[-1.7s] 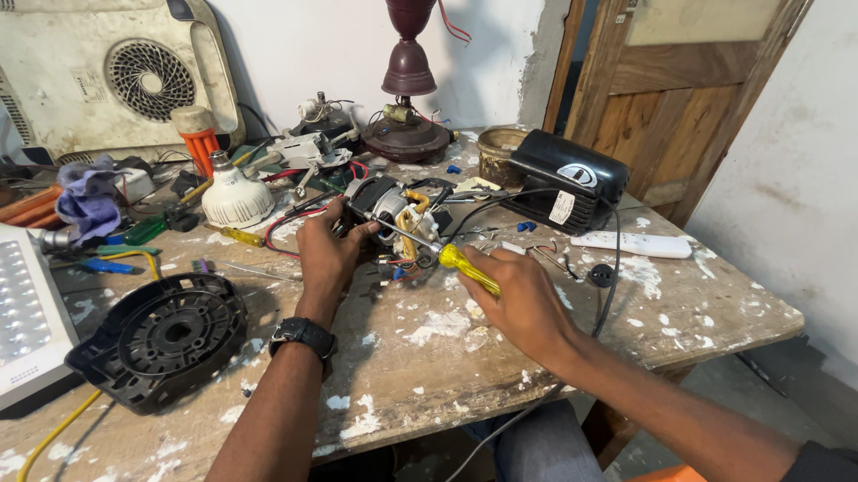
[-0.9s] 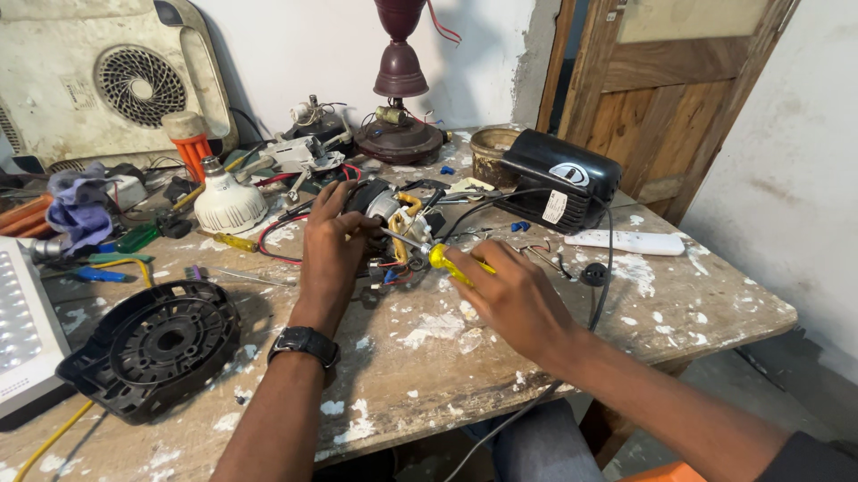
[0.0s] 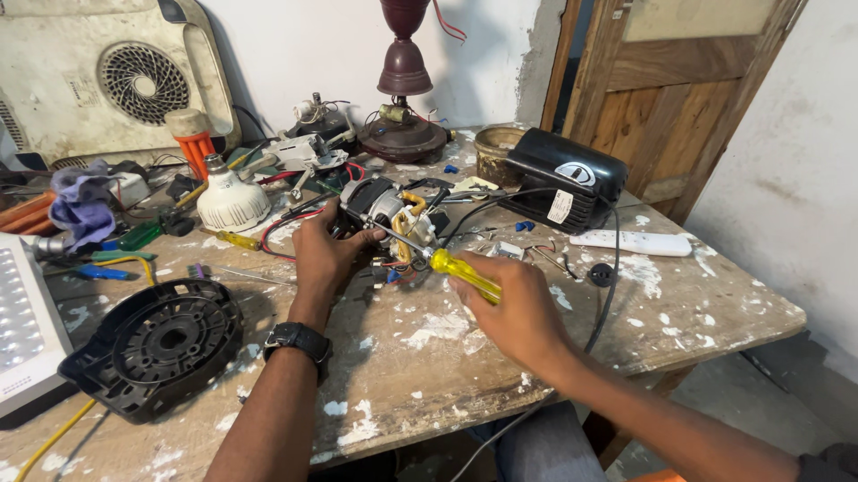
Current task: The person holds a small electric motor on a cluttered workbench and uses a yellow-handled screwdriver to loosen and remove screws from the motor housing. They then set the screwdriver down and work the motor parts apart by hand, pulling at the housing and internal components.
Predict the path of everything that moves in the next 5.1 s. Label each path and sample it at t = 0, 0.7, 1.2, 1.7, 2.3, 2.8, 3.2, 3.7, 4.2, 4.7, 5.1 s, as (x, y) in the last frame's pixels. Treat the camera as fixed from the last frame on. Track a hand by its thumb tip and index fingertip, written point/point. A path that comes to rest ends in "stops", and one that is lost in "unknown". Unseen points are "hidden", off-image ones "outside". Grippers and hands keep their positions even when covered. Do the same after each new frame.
yellow-handled screwdriver: (441, 260) (444, 260) (448, 255) (435, 250) (432, 264) (447, 259) (454, 254) (455, 260) (435, 267) (420, 244) (456, 262)
left hand: (382, 234)/(345, 207) (384, 236)/(337, 199) (384, 234)/(340, 200) (384, 234)/(342, 200) (382, 229)/(340, 199) (385, 228)/(346, 199) (384, 229)/(350, 193) (371, 222)/(344, 200) (352, 210)/(343, 205) (375, 203)/(383, 203) (348, 199)/(331, 193)
right hand: (451, 281)/(451, 249) (455, 277)/(458, 243) (467, 253)/(461, 278) (445, 274)/(447, 263) (443, 293)/(440, 269) (461, 290)/(459, 257) (471, 284)/(468, 252) (490, 267)/(498, 264) (482, 264)/(466, 266) (445, 265)/(427, 267) (484, 278)/(476, 300)

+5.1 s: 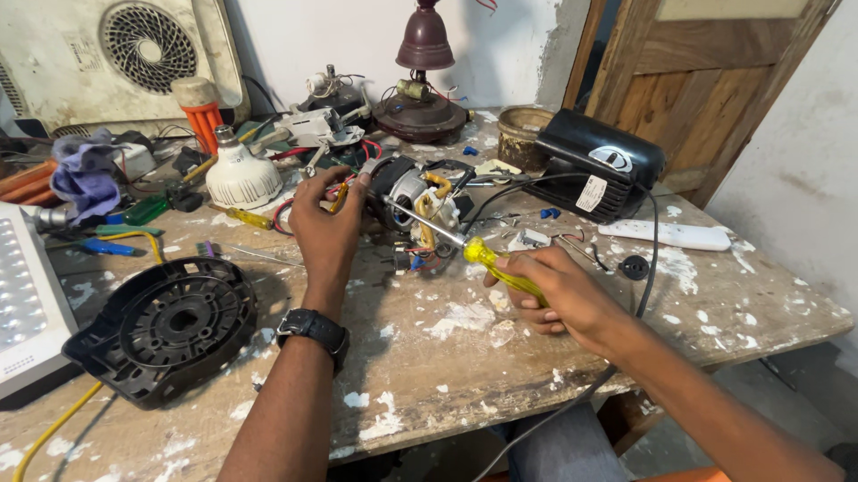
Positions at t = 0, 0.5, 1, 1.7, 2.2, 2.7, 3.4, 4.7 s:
yellow-handled screwdriver: (475, 249) (473, 253) (471, 253) (466, 243) (476, 236) (460, 241) (464, 231) (461, 243)
left hand: (363, 179)/(345, 172) (365, 191)/(351, 186) (356, 190)/(350, 182) (359, 192)/(356, 196) (359, 191)/(354, 197) (359, 190)/(352, 199) (384, 197)/(359, 195) (403, 214)/(350, 181)
right hand: (503, 266)/(494, 289) (505, 264)/(487, 291) (497, 268)/(482, 287) (477, 269)/(478, 243) (497, 228)/(478, 256) (484, 274)/(476, 242) (507, 247)/(482, 223) (478, 266)/(475, 239)

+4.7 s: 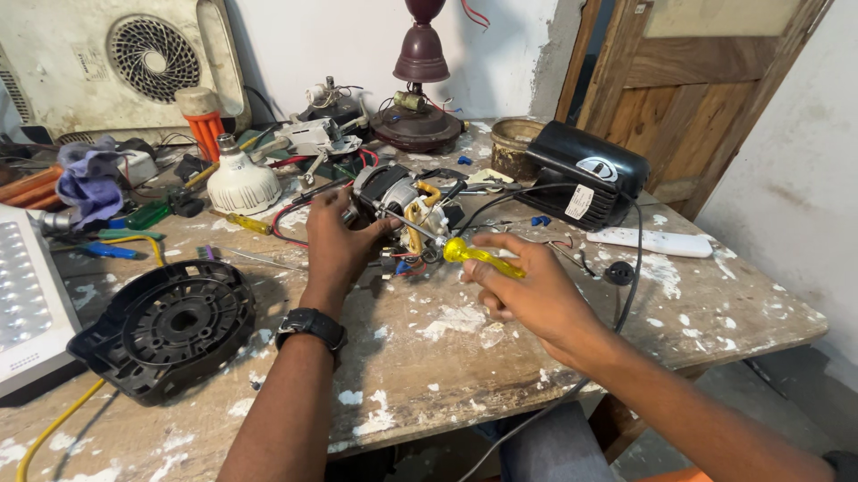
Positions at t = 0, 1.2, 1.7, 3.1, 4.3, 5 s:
left hand: (398, 221)/(348, 188) (390, 224)/(353, 213) (392, 224)/(353, 207) (389, 218)/(349, 191) (368, 200)/(352, 189) (381, 205)/(352, 193)
right hand: (471, 271)/(468, 246) (466, 264)/(463, 235) (497, 256)/(463, 235) (473, 272)/(481, 246) (465, 269)/(469, 249) (466, 280)/(457, 256)

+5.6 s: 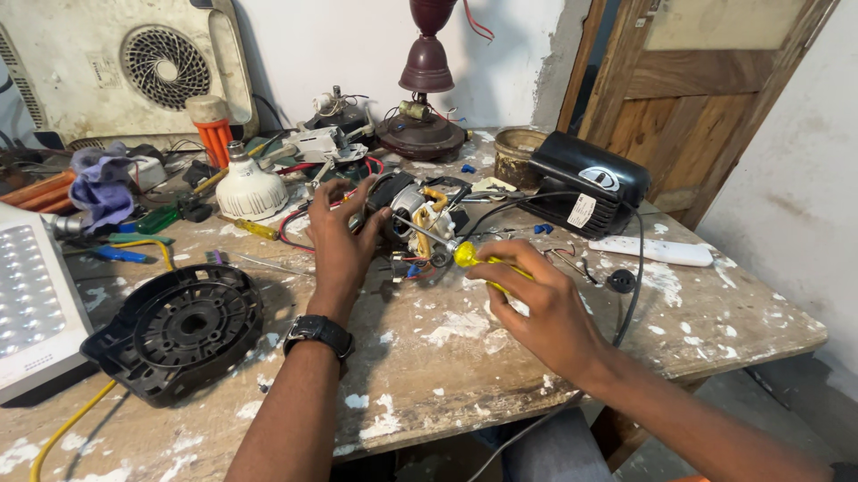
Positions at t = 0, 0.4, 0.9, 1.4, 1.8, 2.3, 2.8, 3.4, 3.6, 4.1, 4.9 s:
yellow-handled screwdriver: (465, 253) (478, 242) (457, 156) (433, 168) (437, 167) (426, 192) (395, 224) (390, 199) (386, 197) (387, 175) (432, 304)
left hand: (387, 217)/(371, 184) (391, 232)/(395, 212) (388, 228)/(393, 214) (381, 235)/(391, 217) (381, 234)/(390, 211) (373, 210)/(356, 181) (361, 179)/(378, 188) (339, 162)/(353, 157) (325, 169)/(340, 162) (332, 161)/(347, 154) (394, 254)/(401, 264)
right hand: (491, 294)/(473, 278) (501, 275)/(491, 262) (476, 171)/(461, 161) (448, 201)/(433, 189) (455, 192)/(449, 171) (453, 190)/(452, 172) (417, 252)/(398, 214) (438, 202)/(411, 207) (441, 209)/(406, 247) (412, 361)/(398, 360) (427, 292)/(410, 255)

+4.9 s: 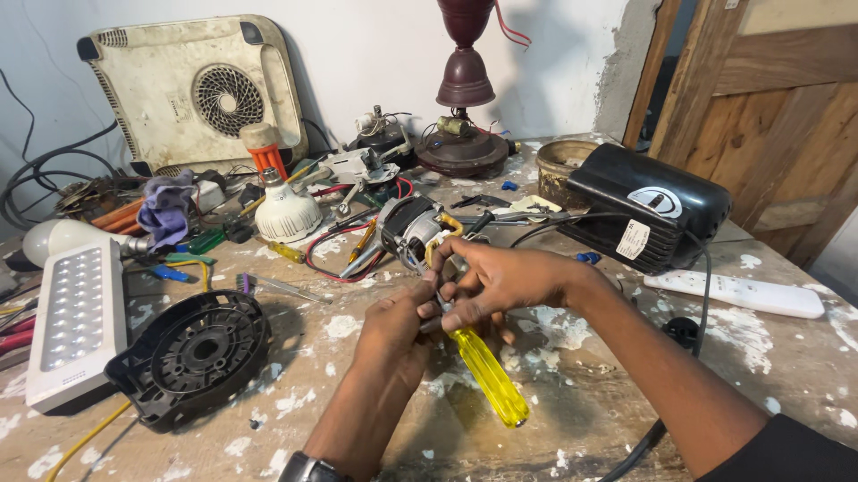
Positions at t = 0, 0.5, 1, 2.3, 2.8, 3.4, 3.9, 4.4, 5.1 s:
yellow-handled screwdriver: (463, 333) (458, 323) (458, 317) (463, 287) (462, 280) (467, 306) (451, 296) (457, 292) (476, 296)
left hand: (427, 276)/(434, 287) (421, 276)/(436, 280) (426, 266)/(438, 272) (448, 265)/(468, 277) (453, 254)/(450, 286) (470, 276)/(461, 304) (391, 240)/(399, 271) (382, 215)/(391, 205) (392, 224)/(394, 211)
right hand: (449, 324)/(439, 280) (437, 323)/(432, 275) (436, 318)/(429, 271) (473, 290)/(473, 318) (467, 302)/(460, 302) (497, 302)/(487, 331) (491, 308)/(481, 338) (488, 291)/(462, 325) (497, 336)/(491, 294)

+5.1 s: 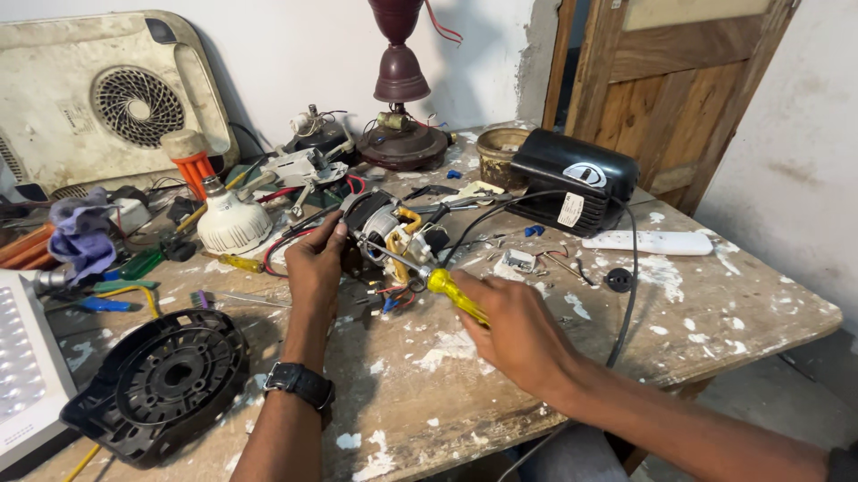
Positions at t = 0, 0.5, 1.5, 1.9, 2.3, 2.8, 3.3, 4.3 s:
yellow-handled screwdriver: (440, 280) (441, 277) (455, 268) (455, 266) (456, 266) (455, 266) (448, 271) (429, 287)
right hand: (465, 314)/(454, 276) (461, 301)/(458, 268) (476, 289)/(483, 268) (476, 284)/(478, 267) (477, 283)/(480, 268) (479, 280)/(478, 268) (477, 311)/(459, 282) (453, 320)/(441, 298)

